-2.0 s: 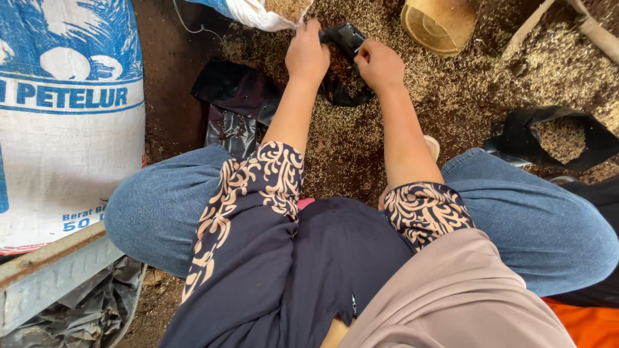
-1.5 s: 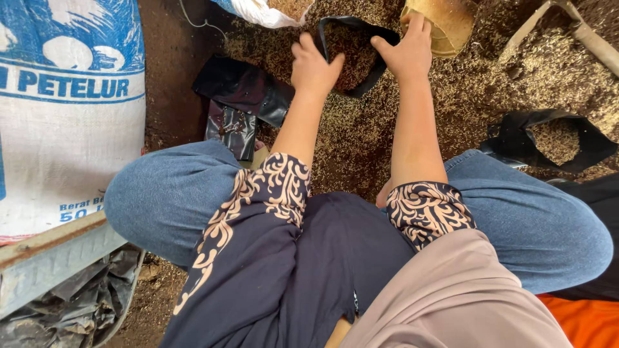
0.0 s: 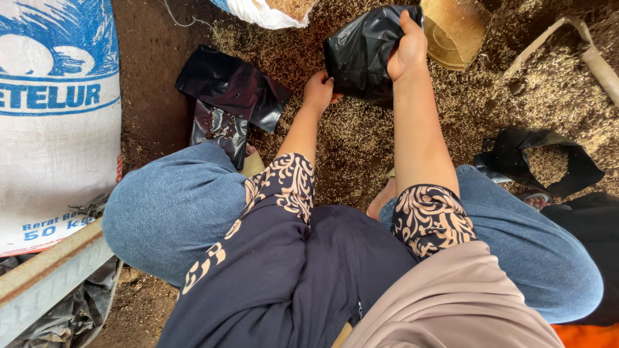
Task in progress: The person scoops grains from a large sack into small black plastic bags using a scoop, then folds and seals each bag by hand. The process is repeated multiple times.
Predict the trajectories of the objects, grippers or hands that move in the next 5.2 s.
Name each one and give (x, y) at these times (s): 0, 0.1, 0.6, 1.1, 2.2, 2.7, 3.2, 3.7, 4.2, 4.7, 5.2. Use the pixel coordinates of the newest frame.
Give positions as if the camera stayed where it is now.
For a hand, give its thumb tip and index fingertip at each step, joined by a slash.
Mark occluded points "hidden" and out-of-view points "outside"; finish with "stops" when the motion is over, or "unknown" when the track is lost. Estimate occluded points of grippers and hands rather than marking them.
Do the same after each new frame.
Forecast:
black plastic bag with soil mix: (369, 54) (366, 55) (362, 68) (376, 63) (366, 75) (374, 75) (375, 85) (380, 90) (387, 82) (379, 92) (388, 84)
left hand: (334, 76)/(337, 77) (331, 70)/(335, 77) (323, 51)/(323, 48) (365, 14)/outside (351, 103)/(329, 60) (359, 59)/(353, 56) (368, 63)/(363, 60) (408, 112)/(402, 105) (356, 47)/(352, 46) (336, 89)/(334, 99) (384, 94)/(377, 86)
right hand: (406, 6)/(391, 3) (405, 8)/(389, 10) (375, 24)/(362, 36) (392, 17)/(384, 36) (383, 44)/(393, 36) (375, 75)/(375, 67) (390, 75)/(381, 68) (398, 89)/(385, 87) (405, 63)/(377, 59) (403, 60)/(377, 59) (369, 90)/(373, 75)

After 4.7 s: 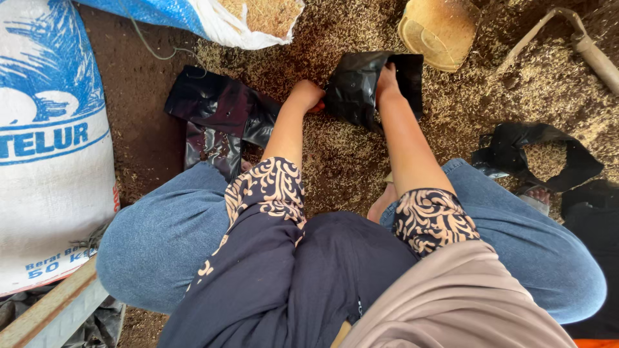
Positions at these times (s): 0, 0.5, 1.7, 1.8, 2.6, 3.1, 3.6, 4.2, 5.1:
black plastic bag with soil mix: (369, 89) (377, 83) (352, 80) (343, 87) (362, 89) (370, 76) (370, 76) (370, 76) (344, 71)
yellow plastic scoop: (439, 33) (439, 33) (439, 33) (439, 33) (447, 34) (450, 14) (425, 24) (415, 25) (415, 55)
left hand: (325, 91)/(324, 101) (373, 97)/(365, 89) (331, 72)/(321, 72) (316, 81)/(306, 81) (346, 54)/(341, 37) (317, 19)/(316, 21) outside outside (351, 16)/(342, 13)
right hand: (391, 56)/(365, 56) (358, 90)/(361, 74) (384, 77)/(385, 88) (389, 78)/(392, 87) (440, 40)/(444, 43) (453, 17)/(443, 41) (441, 21)/outside (435, 11)/(461, 0) (445, 32)/(465, 22)

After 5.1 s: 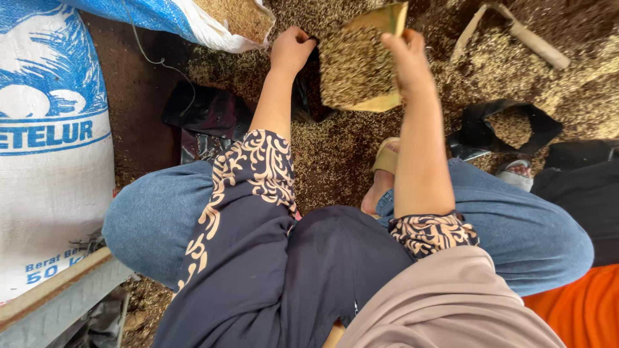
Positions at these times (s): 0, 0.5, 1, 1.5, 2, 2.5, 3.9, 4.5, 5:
black plastic bag with soil mix: (311, 87) (317, 83) (315, 96) (325, 113) (387, 80) (552, 103) (527, 138) stops
yellow plastic scoop: (362, 62) (374, 52) (353, 43) (353, 43) (353, 43) (353, 43) (353, 43) (353, 43) hidden
empty black plastic bag: (207, 109) (207, 109) (207, 109) (207, 109) (207, 109) (207, 109) (260, 84) (265, 95) (261, 99)
left hand: (312, 43)/(305, 41) (304, 45)/(296, 42) (293, 80)/(284, 81) (279, 95)/(276, 97) (314, 55)/(316, 63) (313, 76)/(314, 77) (251, 91)/(249, 93) (253, 83)/(251, 70) (252, 77)/(256, 65)
right hand: (381, 41)/(402, 33) (373, 40)/(415, 5) (343, 100)/(356, 105) (349, 116)/(359, 133) (444, 63)/(434, 68) (564, 109)/(558, 98) (270, 98)/(268, 91) (267, 81)/(261, 72) (263, 83)/(264, 80)

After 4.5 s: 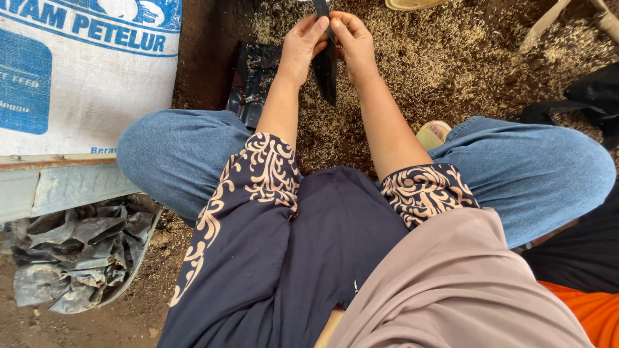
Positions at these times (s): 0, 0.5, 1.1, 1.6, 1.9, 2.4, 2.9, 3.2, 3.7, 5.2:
empty black plastic bag: (325, 56) (321, 58) (333, 61) (336, 61) (340, 60) (341, 60) (346, 56) (342, 58) (344, 56) (364, 33)
left hand: (323, 22)/(322, 15) (322, 16)/(328, 9) (341, 22)/(346, 13) (341, 19)/(345, 14) (341, 19)/(344, 15) (339, 19)/(344, 16) (343, 23)/(334, 30) (331, 12)/(329, 14) (327, 12)/(318, 3) (339, 53)/(342, 31)
right hand: (335, 23)/(331, 15) (331, 21)/(332, 21) (352, 18)/(349, 20) (351, 16)/(348, 18) (352, 15)/(349, 19) (352, 16)/(348, 20) (369, 10)/(367, 7) (354, 18)/(357, 27) (363, 14)/(368, 30) (385, 20)/(379, 16)

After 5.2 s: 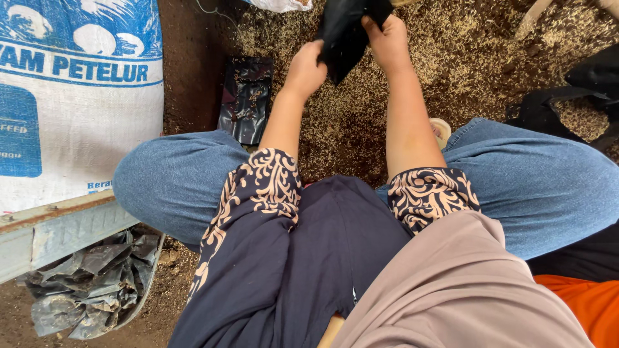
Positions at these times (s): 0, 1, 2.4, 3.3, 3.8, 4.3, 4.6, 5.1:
empty black plastic bag: (346, 35) (329, 51) (335, 57) (334, 52) (341, 54) (363, 48) (340, 31) (364, 32)
left hand: (322, 59)/(322, 36) (341, 42)/(341, 36) (346, 40)/(343, 26) (324, 36)/(324, 39) (326, 36)/(327, 38) (351, 58)/(344, 59) (336, 38)/(328, 43) (351, 54)/(343, 23)
right hand: (364, 21)/(358, 18) (351, 33)/(346, 35) (350, 32)/(348, 33) (352, 36)/(353, 40) (358, 30)/(370, 21) (388, 7)/(390, 12) (348, 34)/(354, 46) (384, 26)/(379, 34)

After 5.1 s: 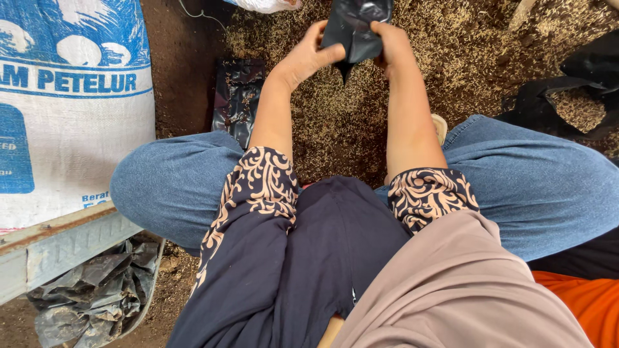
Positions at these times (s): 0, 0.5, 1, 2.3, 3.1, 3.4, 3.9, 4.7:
empty black plastic bag: (356, 31) (344, 43) (326, 24) (329, 48) (344, 44) (341, 42) (339, 50) (376, 25)
left hand: (343, 54)/(334, 23) (338, 33)/(339, 41) (277, 21)/(279, 30) (294, 47)/(291, 34) (314, 58)/(304, 51) (301, 50)/(296, 45) (311, 52)/(303, 51) (313, 72)/(302, 68)
right hand: (375, 24)/(371, 32) (367, 19)/(368, 40) (369, 29)/(374, 24) (371, 55)/(370, 37) (354, 54)/(363, 48) (371, 57)/(377, 39) (362, 58)/(369, 49) (396, 37)/(408, 31)

